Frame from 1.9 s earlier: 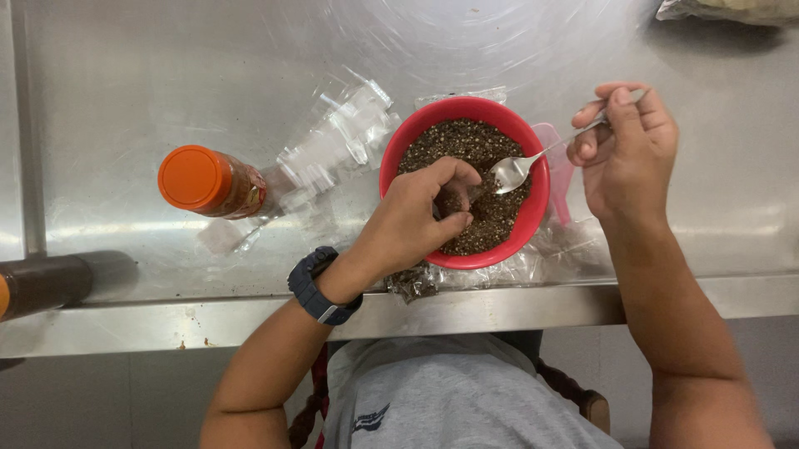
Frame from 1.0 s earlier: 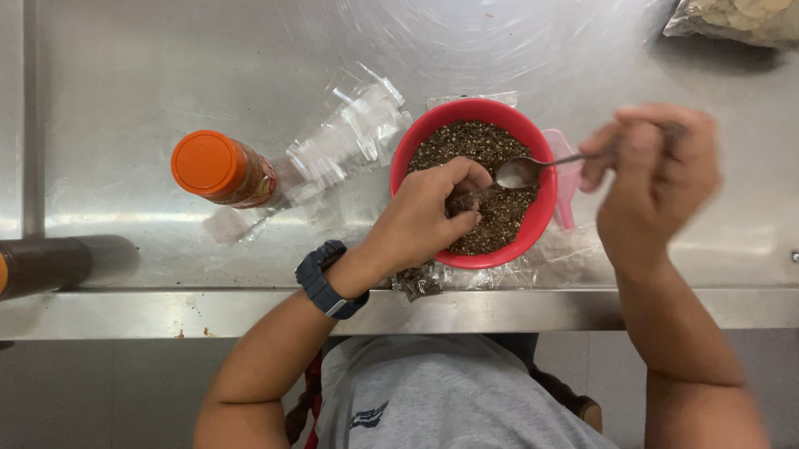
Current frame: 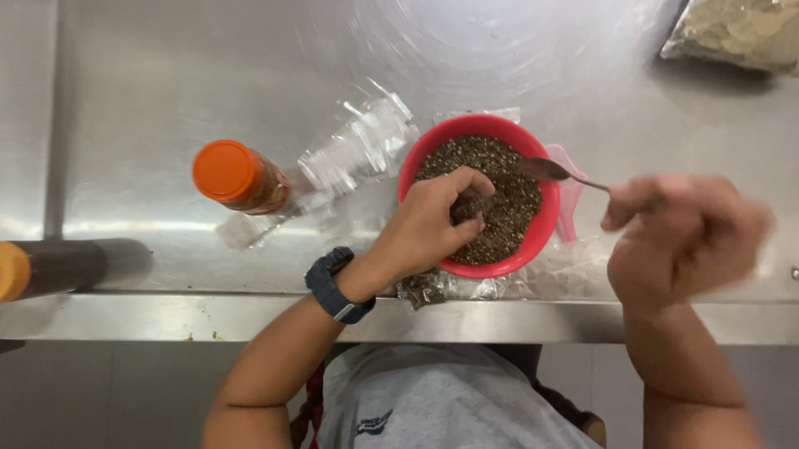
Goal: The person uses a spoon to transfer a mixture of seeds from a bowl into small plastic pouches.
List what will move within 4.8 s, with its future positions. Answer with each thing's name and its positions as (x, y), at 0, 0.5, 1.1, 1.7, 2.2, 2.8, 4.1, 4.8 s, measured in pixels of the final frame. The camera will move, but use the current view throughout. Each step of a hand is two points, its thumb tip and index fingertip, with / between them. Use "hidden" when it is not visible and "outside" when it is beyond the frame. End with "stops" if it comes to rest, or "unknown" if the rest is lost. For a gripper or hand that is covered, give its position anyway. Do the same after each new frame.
metal spoon: (592, 185) (537, 169) stops
small clear plastic pouch: (468, 207) (473, 198) (472, 199) (419, 253) (391, 283) (380, 247) stops
small clear plastic pouch: hidden hidden hidden hidden hidden hidden (327, 231) (412, 263)
left hand: (482, 224)/(486, 189) (484, 218)/(484, 170) (507, 226)/(510, 164) (525, 243)/(539, 233) (415, 297)/(410, 283) (317, 226)/(320, 219) (315, 241)/(320, 241) (375, 295)/(389, 290)
right hand: (684, 208)/(681, 184) (494, 218)/(502, 180) (548, 176)/(595, 144) (685, 223)/(695, 230) (629, 264)/(638, 268) (602, 245)/(620, 236) (406, 203)/(403, 184) (474, 251)/(449, 250)

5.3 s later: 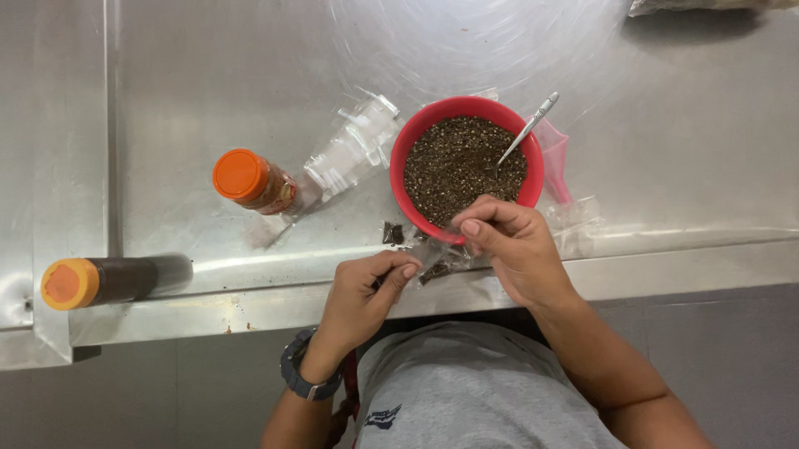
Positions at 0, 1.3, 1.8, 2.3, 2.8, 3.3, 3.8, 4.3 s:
metal spoon: (526, 131) (526, 131) (529, 136) (561, 125) (549, 122) (530, 155) (566, 117) (558, 128)
small clear plastic pouch: (432, 252) (452, 218) (451, 202) (455, 206) (466, 204) (464, 211) (457, 194) (452, 196)
left hand: (412, 268)/(418, 266) (459, 211)/(456, 207) (453, 203)/(456, 186) (449, 197)/(457, 185) (453, 199)/(463, 194) (471, 219)/(472, 176) (455, 196)/(453, 165) (449, 196)/(448, 173)
right hand: (465, 227)/(455, 221) (469, 207)/(468, 207) (528, 108)/(531, 96) (628, 62)/(607, 76) (618, 53)/(591, 78) (595, 108)/(570, 113) (647, 86)/(617, 91) (610, 69)/(594, 77)

